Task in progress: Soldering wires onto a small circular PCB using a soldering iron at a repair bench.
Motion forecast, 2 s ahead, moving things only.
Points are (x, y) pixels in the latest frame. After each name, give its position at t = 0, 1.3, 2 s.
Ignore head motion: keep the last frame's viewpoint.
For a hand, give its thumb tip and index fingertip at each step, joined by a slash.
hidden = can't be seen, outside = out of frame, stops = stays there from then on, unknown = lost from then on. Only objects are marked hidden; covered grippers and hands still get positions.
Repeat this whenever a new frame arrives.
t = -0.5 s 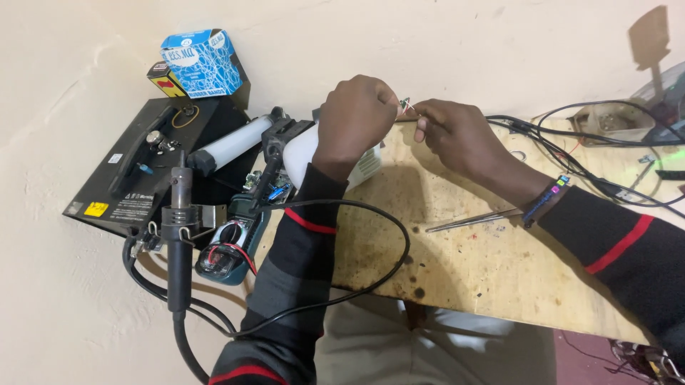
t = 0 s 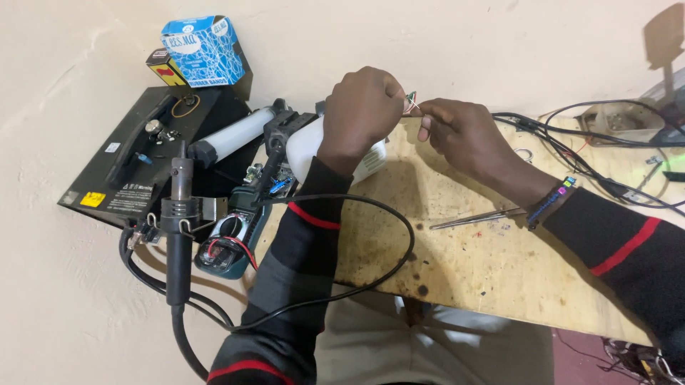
left hand: (387, 103)/(406, 114) (396, 100)/(403, 114) (408, 103)/(422, 97)

